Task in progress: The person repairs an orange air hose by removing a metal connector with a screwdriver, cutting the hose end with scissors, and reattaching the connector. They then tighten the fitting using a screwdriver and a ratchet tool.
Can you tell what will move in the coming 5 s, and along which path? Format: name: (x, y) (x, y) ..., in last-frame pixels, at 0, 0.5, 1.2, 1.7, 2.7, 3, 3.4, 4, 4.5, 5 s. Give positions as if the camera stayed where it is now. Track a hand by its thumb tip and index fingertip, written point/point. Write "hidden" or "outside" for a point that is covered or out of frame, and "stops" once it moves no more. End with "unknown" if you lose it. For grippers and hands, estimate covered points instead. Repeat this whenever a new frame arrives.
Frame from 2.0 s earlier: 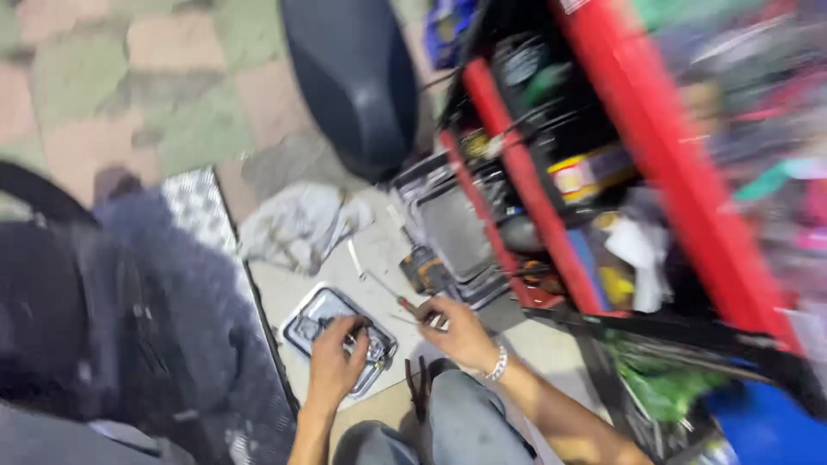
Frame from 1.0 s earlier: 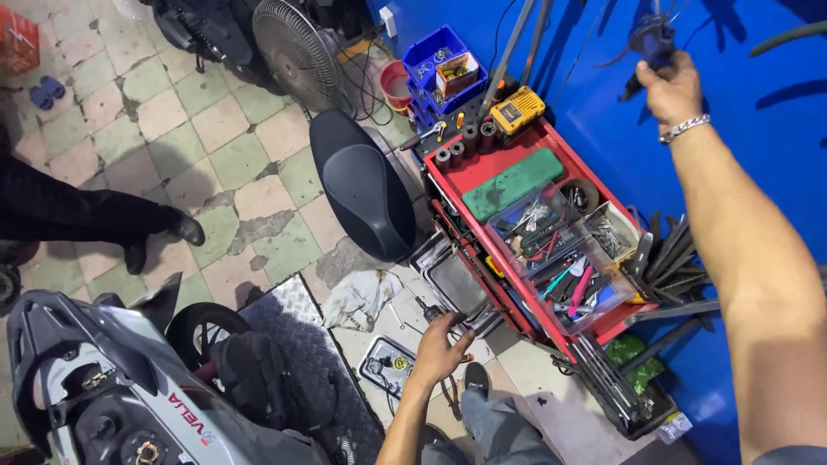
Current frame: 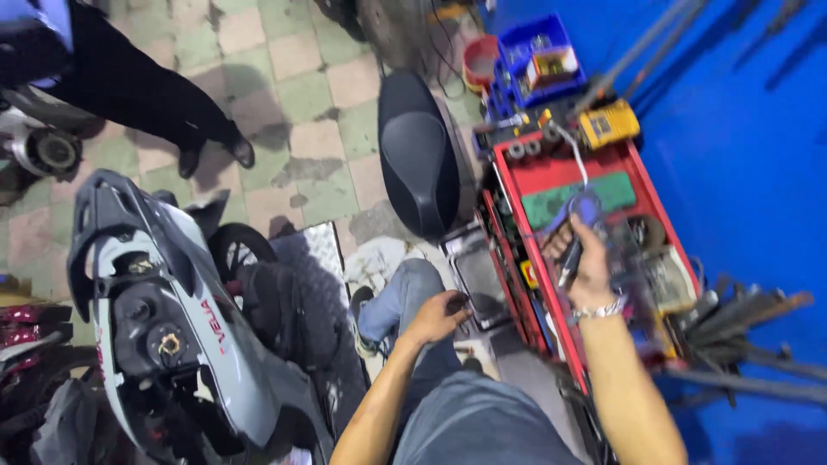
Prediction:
blue air blow gun: (583, 213) outside outside outside outside outside outside outside (378, 56) (388, 71)
metal hose connector: hidden hidden hidden outside outside outside outside outside (350, 78) (351, 93)
left hand: (470, 313)/(467, 300) (393, 57)/(395, 50) outside unknown
right hand: (574, 214)/(569, 239) outside outside outside outside outside outside outside (364, 49)/(359, 61) (375, 67)/(367, 64)

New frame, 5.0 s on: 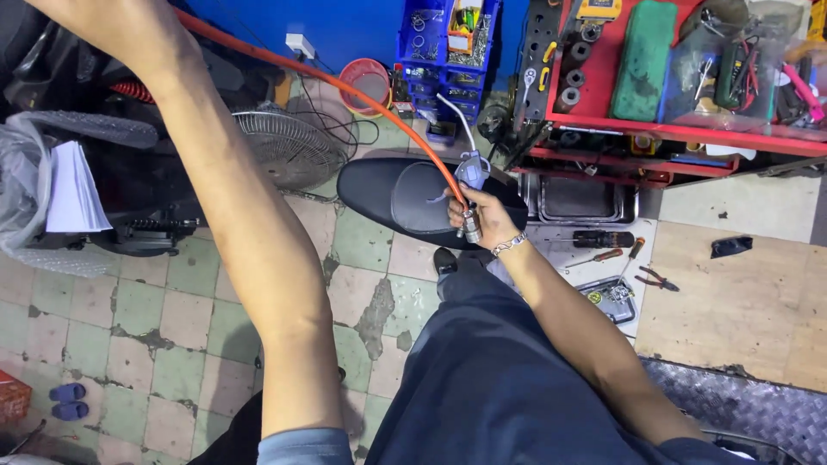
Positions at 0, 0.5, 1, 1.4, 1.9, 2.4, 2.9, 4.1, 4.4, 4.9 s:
blue air blow gun: (472, 172) (495, 183) (556, 222) (596, 238) (750, 229) outside outside (764, 282) (772, 273) (788, 275)
orange air hose: (342, 88) (320, 95) (376, 218) (428, 217) (539, 217) outside outside (743, 310) (738, 301) (757, 301)
metal hose connector: (472, 226) (488, 237) (499, 250) (544, 259) (695, 253) outside outside (768, 303) (738, 292) (737, 317)
left hand: (127, 10)/(164, 18) (301, 74)/(291, 62) (494, 288)/(484, 273) (541, 283)/(523, 265) (659, 245)/(635, 242) outside (767, 294)/(763, 293) (700, 283)/(693, 284) (720, 292)/(705, 297) (744, 314)/(735, 312)
right hand: (459, 184)/(443, 191) (473, 194)/(472, 209) (511, 219)/(507, 228) (561, 235)/(558, 245) (695, 225)/(692, 229) outside outside (758, 294)/(758, 297) (744, 278)/(731, 281) (782, 279)/(788, 279)

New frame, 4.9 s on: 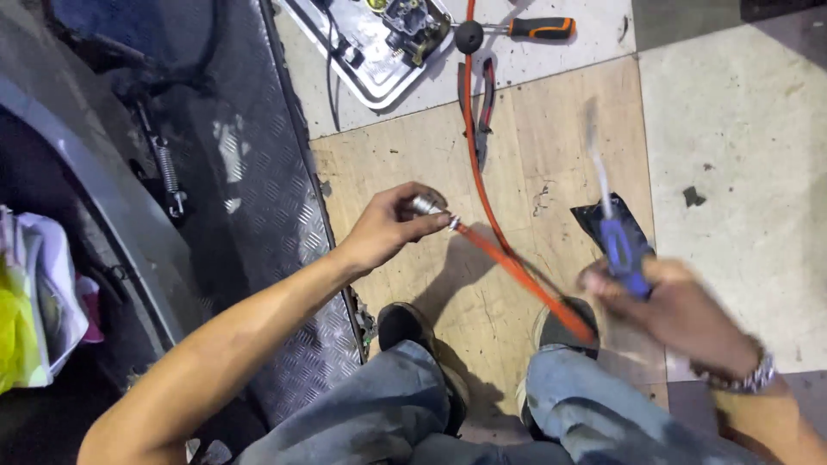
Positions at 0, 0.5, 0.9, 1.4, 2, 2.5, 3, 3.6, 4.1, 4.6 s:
blue air blow gun: (623, 252) (562, 156) stops
orange air hose: (498, 239) (448, 248) (432, 249) (435, 250) (428, 261) (431, 261) (441, 260) (452, 257) (435, 241) (428, 236)
metal hose connector: (430, 209) (367, 203) (362, 220) (386, 219) (392, 235) (398, 235) (411, 233) (369, 211) (356, 212) (358, 218)
black and orange screwdriver: (523, 28) (523, 28) (543, 61) (543, 299) (515, 313) (510, 322) (518, 322) (528, 246) (530, 236) (530, 236)
left hand: (446, 219)/(445, 204) (357, 206)/(387, 200) (348, 217)/(381, 231) (370, 213)/(405, 205) (381, 228)/(412, 216) (389, 237)/(412, 220) (405, 241)/(420, 223) (356, 202)/(382, 197) (344, 199)/(371, 188) (343, 199)/(376, 195)
right hand: (587, 277)/(591, 295) (577, 132)/(610, 115) (554, 91)/(574, 64) (564, 321)/(553, 288) (537, 332)/(525, 305) (537, 328)/(514, 332) (539, 336)/(523, 331) (533, 265)/(535, 247) unknown

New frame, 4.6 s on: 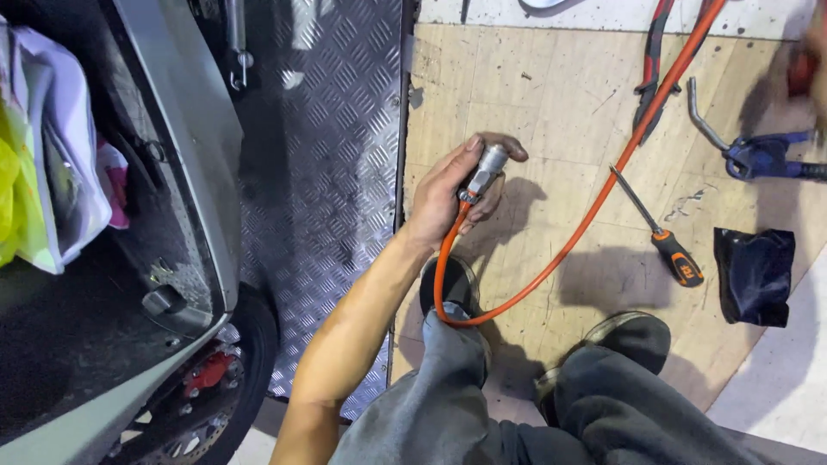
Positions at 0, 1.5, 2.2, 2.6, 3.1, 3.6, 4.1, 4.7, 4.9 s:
orange air hose: (581, 230) (593, 272) (588, 269) (589, 265) (587, 268) stops
metal hose connector: (487, 169) (543, 220) (550, 215) (550, 219) (531, 202) (522, 205) stops
red-handled screwdriver: (804, 71) (643, 352) (655, 372) (644, 373) (681, 339) (686, 345) (698, 342) (687, 328) (684, 330)
left hand: (479, 137)/(524, 144) (544, 189)/(575, 223) (551, 210)/(564, 210) (549, 223)/(560, 216) (529, 189)/(552, 186) (519, 188)/(544, 189) stops
right hand: (800, 90)/(803, 65) (664, 375)/(653, 339) (689, 377)/(640, 391) (658, 393)/(638, 356) (701, 356)/(739, 327) (734, 362)/(748, 321) (751, 366)/(756, 329) (706, 351)/(755, 332) (744, 333)/(749, 311)

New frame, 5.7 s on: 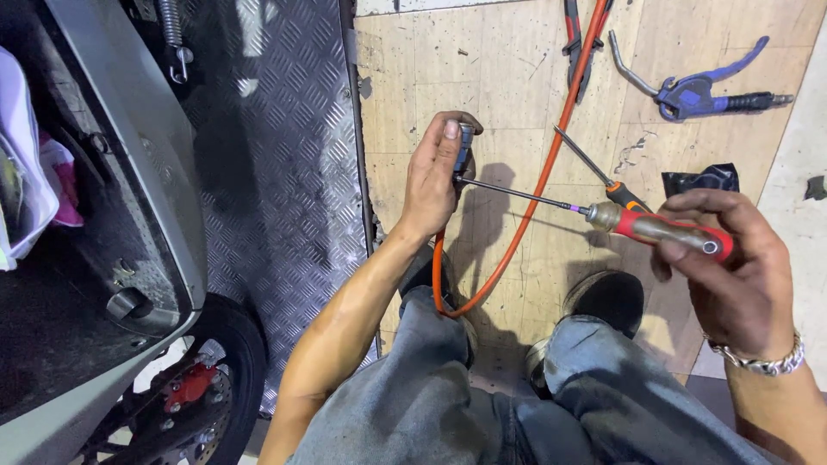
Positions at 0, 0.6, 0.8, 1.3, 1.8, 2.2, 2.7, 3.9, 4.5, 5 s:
orange air hose: (531, 208) (529, 211) (530, 210) (519, 236) (548, 180) (544, 189) (537, 198) (523, 188) (538, 205) (534, 225)
metal hose connector: (463, 145) (455, 158) (473, 163) (610, 179) (618, 199) (636, 202) (656, 189) (617, 206) (668, 166) (792, 200)
red-handled screwdriver: (623, 221) (636, 219) (712, 151) outside stops
left hand: (452, 128)/(478, 127) (454, 123)/(493, 120) (464, 129)/(498, 106) (546, 214)/(558, 179) (551, 244)/(549, 205) (562, 238)/(548, 225) (524, 231)/(511, 220) (459, 188)/(452, 193) (500, 140)/(495, 119) (482, 87)/(474, 108)
right hand: (670, 243)/(678, 203) (656, 241)/(656, 203) (712, 173)/(728, 145) (571, 190)/(564, 167) (567, 209)/(565, 196) (569, 214)/(576, 210) (600, 182)/(608, 187) (626, 209)/(645, 188) (645, 147)/(663, 138) (557, 203)/(560, 168)

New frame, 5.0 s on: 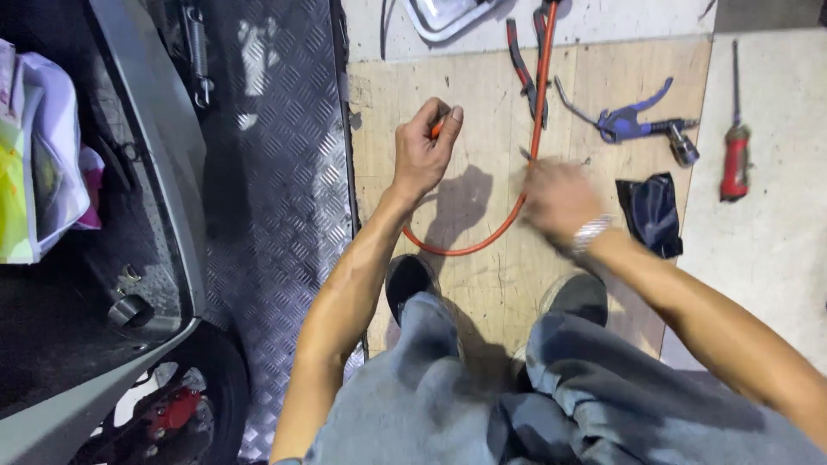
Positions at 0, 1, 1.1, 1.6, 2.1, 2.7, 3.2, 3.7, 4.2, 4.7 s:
orange air hose: (507, 222) (529, 198) (530, 198) (574, 204) (583, 196) (576, 202) (576, 202) (566, 206) (551, 215) (509, 204)
left hand: (458, 112)/(452, 130) outside/(430, 31) outside/(448, 21) (579, 121)/(598, 100) (593, 202)/(595, 182) (572, 209)/(579, 199) (515, 138)/(506, 161) (570, 224)/(573, 186) (583, 241)/(569, 213) (526, 226)/(529, 208)
right hand: (524, 216)/(524, 186) (504, 228)/(496, 191) (511, 233)/(503, 193) (612, 160)/(593, 167) (629, 174)/(599, 184) (634, 188)/(604, 194) (682, 173)/(646, 191) (673, 176)/(633, 197) (653, 178)/(614, 172) (553, 222)/(552, 208)

